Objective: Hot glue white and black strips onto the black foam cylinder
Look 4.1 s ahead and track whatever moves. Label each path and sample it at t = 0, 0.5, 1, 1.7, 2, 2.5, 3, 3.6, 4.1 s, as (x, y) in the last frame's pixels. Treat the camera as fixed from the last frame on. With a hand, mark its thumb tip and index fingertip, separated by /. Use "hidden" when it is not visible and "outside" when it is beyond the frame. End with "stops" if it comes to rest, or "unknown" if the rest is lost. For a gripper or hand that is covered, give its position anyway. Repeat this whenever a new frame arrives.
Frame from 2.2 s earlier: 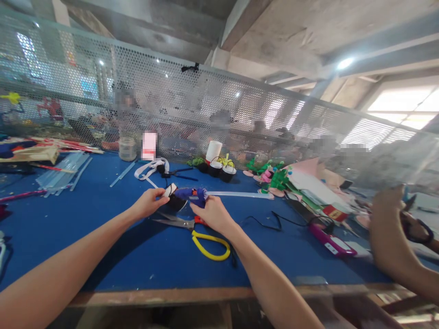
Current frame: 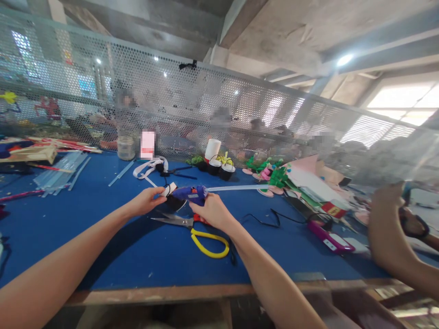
blue hot glue gun: (192, 194) (201, 187) (201, 187) (198, 190) (198, 190) (200, 186) (211, 183) (211, 199) (211, 199)
left hand: (167, 198)/(167, 201) (168, 199)/(171, 197) (168, 198)/(172, 196) (167, 199)/(168, 201) (167, 199)/(167, 201) (168, 198)/(169, 199) (167, 199)/(170, 198) (168, 201)/(175, 204) (172, 203)/(180, 202)
right hand: (192, 202)/(196, 210) (197, 197)/(201, 205) (196, 198)/(201, 205) (195, 199)/(199, 208) (194, 200)/(199, 208) (196, 197)/(199, 205) (205, 186)/(207, 191) (199, 185)/(197, 186) (190, 190)/(190, 195)

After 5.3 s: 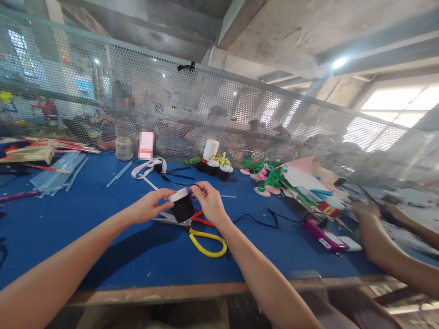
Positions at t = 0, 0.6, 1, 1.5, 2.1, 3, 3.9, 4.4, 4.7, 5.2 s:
black foam cylinder with white and black trim: (182, 205) (184, 205) (184, 204) (178, 207) (180, 206) (178, 196) (172, 198) stops
blue hot glue gun: (209, 199) (209, 199) (209, 199) (209, 199) (209, 199) (204, 197) (199, 184) (194, 189) stops
left hand: (174, 203)/(179, 197) (175, 204)/(183, 197) (176, 204)/(183, 198) (183, 209)/(183, 207) (180, 209)/(180, 209) (175, 198)/(173, 202) (168, 197)/(169, 200) (168, 197)/(166, 202) (168, 197)/(165, 201) (168, 197)/(161, 202)
right hand: (193, 187)/(193, 188) (192, 187)/(191, 192) (193, 187)/(192, 195) (184, 195)/(183, 198) (185, 193)/(184, 196) (210, 200)/(209, 203) (195, 194)/(195, 192) (193, 198)/(195, 202) stops

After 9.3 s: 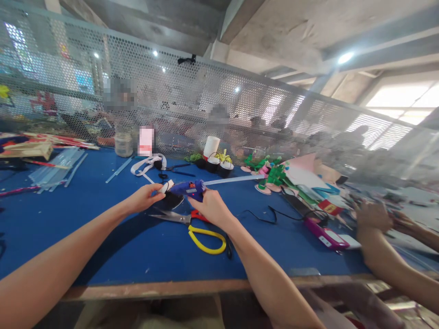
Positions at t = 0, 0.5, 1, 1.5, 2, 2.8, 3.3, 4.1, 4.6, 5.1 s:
black foam cylinder with white and black trim: (172, 196) (172, 195) (173, 195) (177, 196) (177, 195) (183, 202) (185, 201) (178, 203) (178, 203) (181, 202)
blue hot glue gun: (190, 189) (198, 183) (206, 180) hidden hidden hidden hidden (207, 195) stops
left hand: (167, 195)/(166, 197) (167, 195)/(171, 192) (167, 196)/(170, 193) (169, 201)/(175, 201) (170, 198)/(176, 195) (175, 203)/(180, 201) (176, 202)/(180, 205) (180, 206)/(179, 206) (180, 204)/(179, 206) (179, 201)/(180, 204)
right hand: (189, 197)/(193, 201) (195, 190)/(199, 199) (203, 183)/(205, 190) (190, 182)/(187, 183) (189, 184)/(188, 189) (191, 183)/(190, 185) (192, 183)/(190, 190) (185, 189)/(184, 194) (183, 191)/(181, 194) (190, 185)/(189, 188)

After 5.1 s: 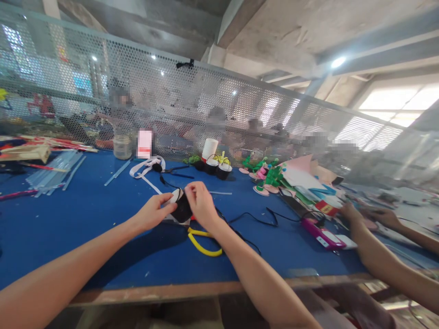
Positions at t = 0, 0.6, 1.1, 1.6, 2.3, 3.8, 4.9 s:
black foam cylinder with white and black trim: (180, 205) (175, 201) stops
blue hot glue gun: (203, 195) (201, 193) (204, 180) (193, 189) (190, 192) (197, 187) (197, 186)
left hand: (178, 204)/(179, 207) (172, 202)/(170, 206) (170, 200)/(170, 203) (170, 198)/(169, 201) (170, 198)/(167, 203) (168, 200)/(172, 200) (169, 201)/(173, 198)
right hand: (189, 188)/(188, 191) (204, 198)/(204, 198) (197, 189)/(197, 190) (190, 198)/(192, 202) (190, 199)/(193, 202) (195, 196)/(199, 204) (195, 196)/(199, 204)

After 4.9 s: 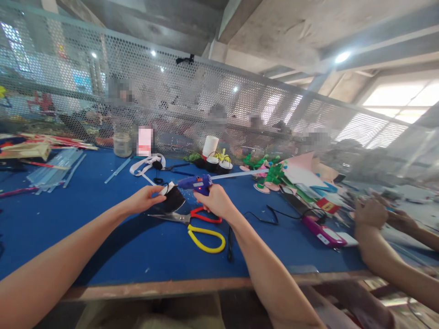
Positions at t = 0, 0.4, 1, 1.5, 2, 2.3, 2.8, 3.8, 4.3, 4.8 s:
black foam cylinder with white and black trim: (173, 196) (173, 197) (173, 198) (173, 197) (173, 197) (173, 197) (173, 197) (179, 199) (180, 199) (184, 203)
blue hot glue gun: (198, 184) (192, 188) (194, 187) (198, 184) (199, 183) (199, 182) (201, 180) (210, 195) hidden hidden
left hand: (169, 198)/(173, 196) (168, 197)/(170, 199) (169, 197)/(171, 198) (168, 197)/(170, 198) (168, 197)/(170, 198) (168, 197)/(170, 197) (168, 197)/(170, 198) (173, 206)/(183, 202) (174, 202)/(173, 204) (178, 204)/(176, 208)
right hand: (196, 194)/(199, 201) (192, 197)/(195, 202) (193, 197)/(198, 204) (195, 194)/(200, 202) (195, 192)/(200, 200) (196, 192)/(200, 200) (198, 189)/(200, 190) (175, 196)/(177, 202) (189, 187)/(187, 192) (191, 185)/(189, 189)

